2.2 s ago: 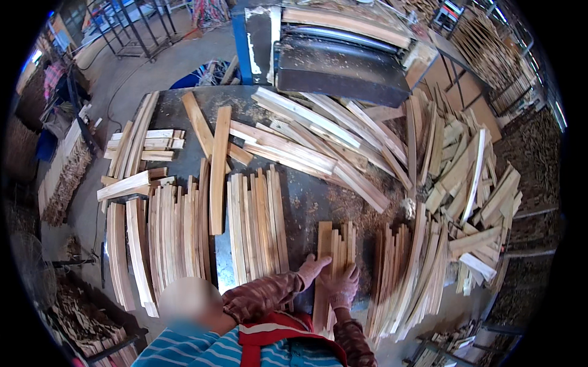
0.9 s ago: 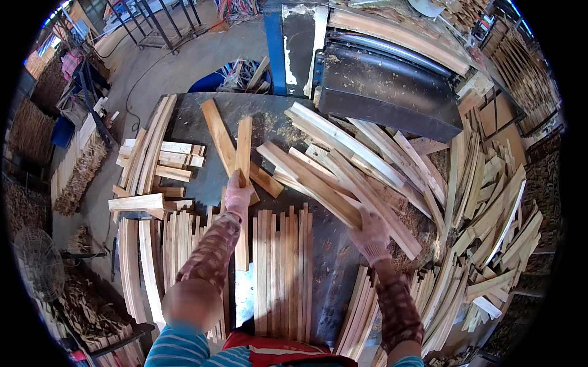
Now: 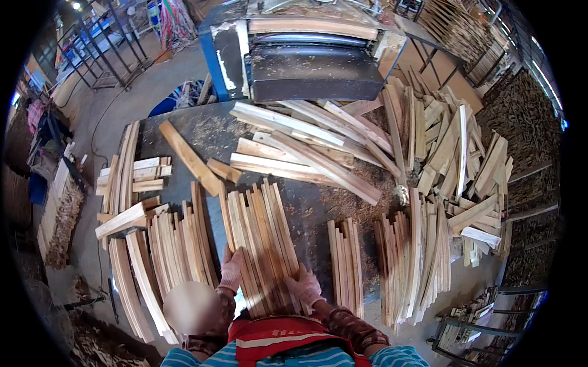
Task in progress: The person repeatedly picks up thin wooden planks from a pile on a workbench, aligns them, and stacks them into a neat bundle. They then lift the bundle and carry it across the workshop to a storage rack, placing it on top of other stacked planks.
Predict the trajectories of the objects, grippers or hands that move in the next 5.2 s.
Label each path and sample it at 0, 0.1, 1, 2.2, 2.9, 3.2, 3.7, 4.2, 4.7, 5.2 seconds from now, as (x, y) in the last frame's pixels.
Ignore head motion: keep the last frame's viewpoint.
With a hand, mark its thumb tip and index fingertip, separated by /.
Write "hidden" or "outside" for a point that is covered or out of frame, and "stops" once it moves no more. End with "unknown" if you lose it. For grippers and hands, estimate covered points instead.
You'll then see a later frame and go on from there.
long tan plank: (229, 239) (232, 236) (226, 239) (207, 247) (206, 242) stops
light brown plank: (288, 240) (292, 242) (309, 244) (303, 252) hidden hidden hidden hidden hidden hidden
long pinkish plank: (326, 167) (326, 167) (326, 167) (300, 199) (309, 239) (303, 242) stops
wide pale plank: (283, 170) (283, 170) (283, 170) (283, 170) (290, 160) (282, 180) (239, 202) (235, 247) (237, 248) (228, 251)
dark-streaked plank with pointed end: (303, 149) (303, 149) (303, 149) (303, 149) (303, 149) (303, 149) (298, 163) (311, 248) (311, 240) (316, 245)
left hand: (240, 251)/(233, 242) (240, 253)/(235, 243) (234, 247)/(222, 245) (210, 265)/(196, 247) (301, 209)/(293, 195) (293, 191)/(293, 193) (231, 219)/(248, 214) (244, 275)/(241, 267) (243, 262)/(240, 256) (226, 268)/(220, 264)
right hand: (287, 277)/(304, 265) (290, 279)/(305, 268) (310, 285)/(313, 274) (314, 254)/(321, 252) (331, 192)/(339, 178) (309, 202)/(313, 198) (325, 194)/(332, 186) (314, 298)/(323, 285) (308, 273)/(317, 263) (328, 259)/(328, 257)

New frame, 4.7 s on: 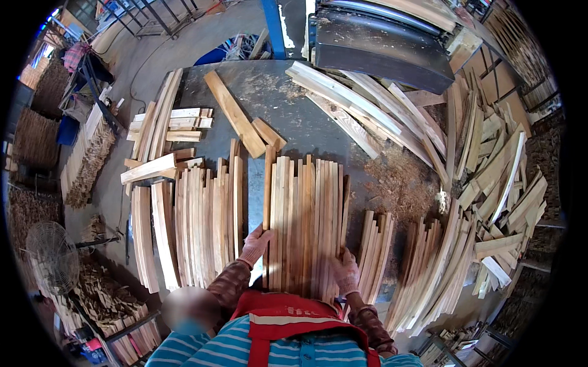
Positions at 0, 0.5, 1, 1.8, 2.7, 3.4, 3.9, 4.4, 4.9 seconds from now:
wide pale plank: (267, 216) (256, 216) (248, 213) (243, 204) (176, 231) (163, 228) (164, 239) stops
dark-streaked plank with pointed end: (345, 225) (348, 230) (346, 225) (249, 91) stops
short knotty plank: (345, 126) (345, 126) (345, 126) (345, 126) (345, 126) (339, 122) (318, 138) (299, 162) (270, 184)
long whitish strip: (350, 95) (350, 95) (350, 95) (350, 95) (350, 95) (350, 95) (350, 95) (341, 107) (343, 186)
left hand: (270, 231)/(268, 224) (250, 234)/(245, 228) (241, 225)/(242, 220) (236, 218)/(244, 214) (170, 255)/(169, 250) (170, 226)/(165, 217) (327, 144)/(333, 146) (300, 172)/(311, 181) (252, 188)/(278, 198)
right hand: (333, 258)/(344, 249) (356, 249)/(356, 246) (358, 242)/(357, 237) (278, 223)/(279, 215) (302, 265)/(300, 260) (362, 161)/(370, 149) (335, 156)/(344, 151) (369, 149)/(376, 143) (348, 228)/(348, 224)

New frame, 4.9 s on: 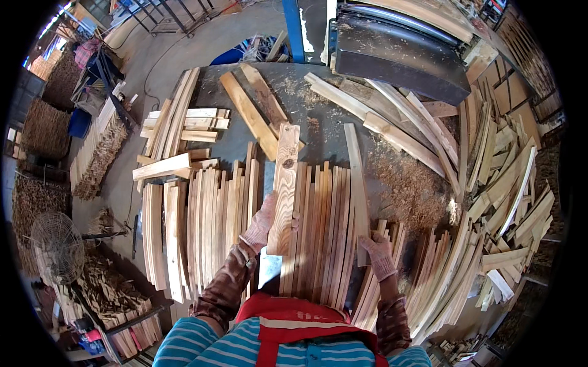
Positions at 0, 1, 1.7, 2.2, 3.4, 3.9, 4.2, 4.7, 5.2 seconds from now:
short knotty plank: (284, 189) (159, 169) stops
long whitish strip: (357, 194) (323, 171) (181, 113) (179, 119) stops
wide orange-brown plank: (250, 117) (250, 117) (250, 117) (251, 114) (253, 105) (271, 149) (280, 160) (283, 155) (274, 168)
wide yellowish plank: hidden hidden hidden hidden (364, 124) (350, 131) (328, 141) (286, 163) (277, 175)
pale narrow strip: hidden hidden hidden hidden (327, 84) (327, 84) (327, 84) (327, 84) (348, 105)
pale narrow strip: hidden hidden hidden hidden (344, 96) (344, 96) (344, 96) (336, 100) (353, 120)
left hand: (268, 193)/(292, 204) (323, 212)/(326, 205) (180, 136)/(172, 127) (271, 135)/(253, 115) (254, 121)/(257, 112) (267, 179)/(265, 171) (283, 185)/(281, 174) (291, 191)/(298, 184) (278, 204)/(285, 197)
right hand: (360, 235)/(360, 232) (332, 237)/(329, 231) (398, 166)/(411, 149) (387, 157)/(400, 144) (403, 170)/(405, 161) (370, 158)/(365, 161) (324, 180)/(324, 168) (353, 149)/(365, 129) (373, 175)/(382, 161)

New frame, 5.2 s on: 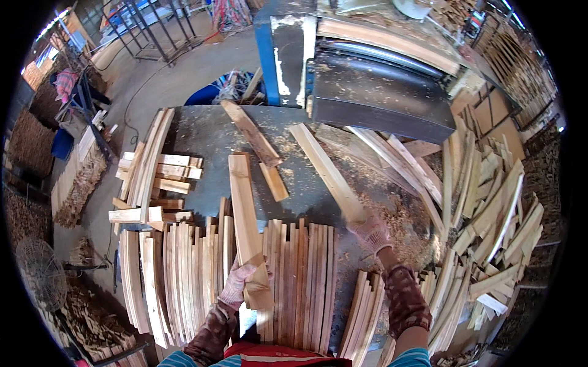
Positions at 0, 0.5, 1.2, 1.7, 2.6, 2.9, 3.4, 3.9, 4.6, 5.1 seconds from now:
wide orange-brown plank: (247, 231) (276, 250) (208, 281) (157, 286) (162, 282) (158, 285) (151, 290) stops
wide yellowish plank: (252, 234) (282, 272) (187, 313) (134, 310) (146, 298) (141, 300) hidden hidden hidden hidden
pale narrow strip: (324, 175) (328, 253) (303, 255) (230, 261) (143, 179) (143, 179) (143, 179) hidden hidden hidden
pale narrow strip: (332, 172) (342, 237) (316, 229) (234, 248) (130, 203) (130, 203) (130, 184) hidden hidden hidden
slim tan plank: hidden hidden hidden hidden hidden hidden hidden (421, 195) (427, 190) (398, 229)
left hand: (253, 265)/(261, 254) (277, 288)/(280, 273) (220, 320)/(209, 294) (160, 318)/(153, 305) (156, 315)/(157, 302) (149, 299)/(145, 289) (164, 210)/(155, 201) (145, 203)/(145, 198) (202, 165)/(197, 153) (390, 224)/(387, 228)
right hand: (352, 227)/(362, 211) (349, 269)/(333, 271) (314, 268)/(334, 242) (279, 292)/(284, 267) (213, 296)/(209, 288) (268, 285)/(269, 278) (302, 281)/(300, 276) (376, 250)/(373, 244) (428, 223)/(437, 215) (388, 239)/(393, 245)

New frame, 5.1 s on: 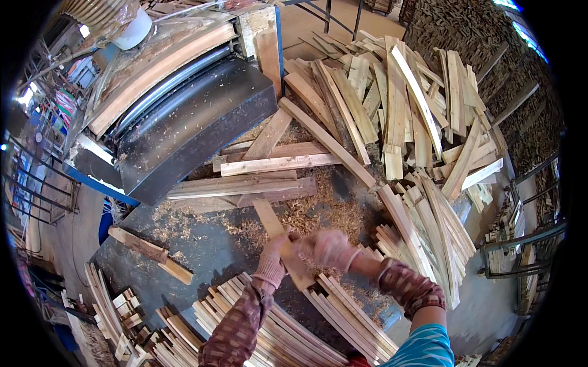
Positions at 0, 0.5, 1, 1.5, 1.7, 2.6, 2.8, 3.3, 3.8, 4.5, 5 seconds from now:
slim tan plank: (282, 243) (242, 283) (188, 302) (212, 291) (203, 294) (205, 349) (157, 352) (125, 350) outside (132, 363) (130, 359)
long tan strip: (328, 142) (320, 152) (340, 137) (343, 120) (343, 120) hidden hidden hidden hidden hidden hidden
cream plank with small knots: (280, 164) (280, 164) (280, 164) (277, 180) (263, 195) (116, 359) (116, 359) (116, 359) (116, 359) hidden hidden
left hand: (286, 231)/(292, 232) (237, 276)/(254, 273) (170, 308)/(199, 298) (202, 307)/(230, 299) (207, 306)/(230, 300) (237, 345)/(223, 330) (183, 348)/(177, 344) (131, 345)/(135, 347) outside (134, 350)/(122, 347) (133, 344)/(136, 348)
right hand: (296, 246)/(315, 240) (335, 205)/(341, 194) (358, 202)/(367, 179) (300, 181)/(298, 164) (292, 192)/(293, 181) (232, 331)/(228, 318) (234, 337)/(230, 325) (284, 296)/(285, 291) (277, 307)/(276, 302) (299, 297)/(301, 294) (299, 288)/(298, 284)

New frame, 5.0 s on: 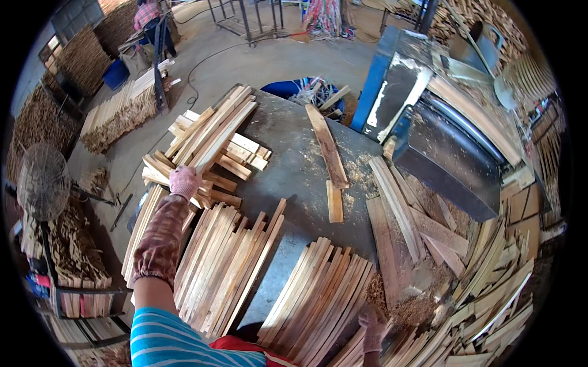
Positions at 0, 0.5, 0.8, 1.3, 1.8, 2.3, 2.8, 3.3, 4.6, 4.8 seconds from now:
wide dark brown plank: (384, 250) (381, 240) (392, 234) (364, 251) (346, 253) (353, 258) (337, 264) (330, 292) hidden hidden
olive-tan plank: (400, 208) (400, 208) (400, 208) (400, 208) (397, 233) (343, 247) (328, 246) (322, 279) hidden hidden
wide olive-brown plank: hidden hidden hidden hidden (409, 229) (409, 229) (391, 244) (331, 294) (355, 309) (352, 310)
left hand: (199, 175)/(193, 179) (257, 189)/(253, 188) (344, 239)/(345, 232) (367, 253)/(368, 253) (342, 237)/(355, 252) (351, 263)/(346, 259) (333, 271)/(324, 259) (323, 293)/(329, 290) (330, 335)/(323, 303) (287, 294)/(270, 274)
right hand: (371, 308)/(369, 304) (379, 281)/(394, 272) (400, 269)/(409, 261) (404, 242)/(418, 230) (395, 279)/(391, 269) (383, 269)/(393, 261) (398, 282)/(384, 275) (317, 349)/(325, 335) (320, 351)/(349, 336) (316, 347)/(344, 332)

